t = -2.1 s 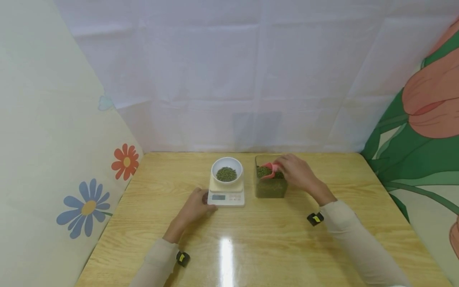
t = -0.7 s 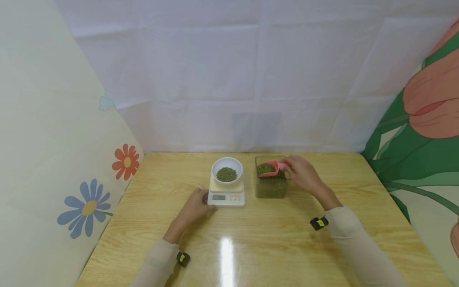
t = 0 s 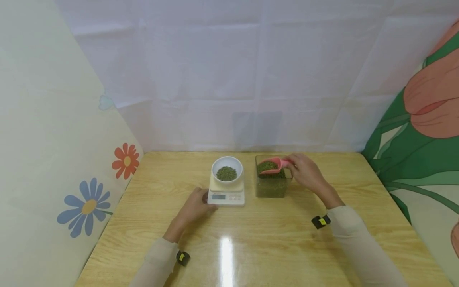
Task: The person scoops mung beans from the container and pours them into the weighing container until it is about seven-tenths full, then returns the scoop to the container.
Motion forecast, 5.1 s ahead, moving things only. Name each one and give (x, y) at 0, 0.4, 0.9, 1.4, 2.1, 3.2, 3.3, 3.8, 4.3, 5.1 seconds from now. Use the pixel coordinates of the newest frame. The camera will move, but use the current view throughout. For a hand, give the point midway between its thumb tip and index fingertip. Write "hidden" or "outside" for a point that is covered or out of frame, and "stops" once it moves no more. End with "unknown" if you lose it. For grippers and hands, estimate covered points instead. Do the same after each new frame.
pink plastic scoop: (274, 166) (274, 164) (274, 164) (274, 162) (273, 160) (266, 156) (264, 156) (258, 156) (254, 156) (249, 158)
right hand: (287, 163) (287, 163) (288, 163) (289, 162) (289, 161) (280, 157) (279, 157) (272, 157) (269, 157) (262, 158)

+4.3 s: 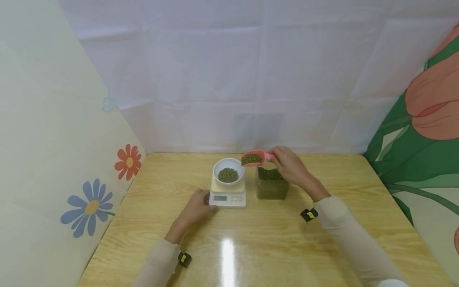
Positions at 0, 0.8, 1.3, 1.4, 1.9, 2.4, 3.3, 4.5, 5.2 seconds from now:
pink plastic scoop: (255, 158) (250, 160) (247, 160) (247, 160) (247, 160) (245, 161) stops
right hand: (270, 158) (263, 159) (260, 160) (259, 160) (258, 159) (258, 160) (257, 161) stops

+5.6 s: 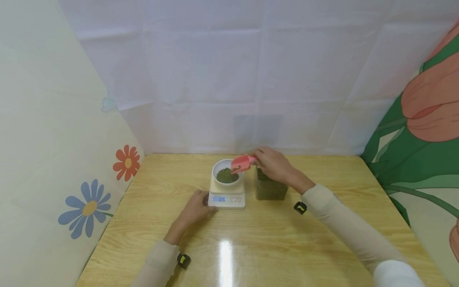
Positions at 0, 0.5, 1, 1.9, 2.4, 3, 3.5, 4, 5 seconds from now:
pink plastic scoop: (242, 163) (244, 163) (246, 163) (246, 164) (250, 163) (257, 162) (263, 162) (273, 161) (283, 164)
right hand: (253, 162) (254, 161) (254, 161) (256, 162) (262, 163) (271, 163) (277, 163) (287, 161) (296, 164)

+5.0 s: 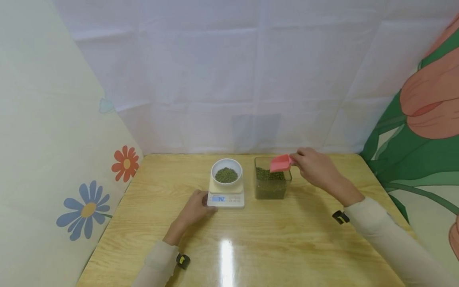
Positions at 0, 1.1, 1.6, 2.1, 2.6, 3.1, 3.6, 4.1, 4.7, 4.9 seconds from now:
pink plastic scoop: (282, 163) (277, 167) (277, 168) (275, 169) (273, 169) stops
right hand: (295, 163) (287, 166) (287, 167) (286, 168) (282, 169) (281, 170) (279, 170) (277, 172) stops

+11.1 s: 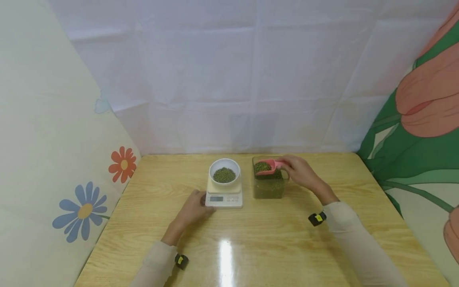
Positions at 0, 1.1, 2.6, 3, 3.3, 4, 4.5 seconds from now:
pink plastic scoop: (268, 167) (271, 164) (272, 162) (272, 161) (272, 161) (269, 158) (266, 156)

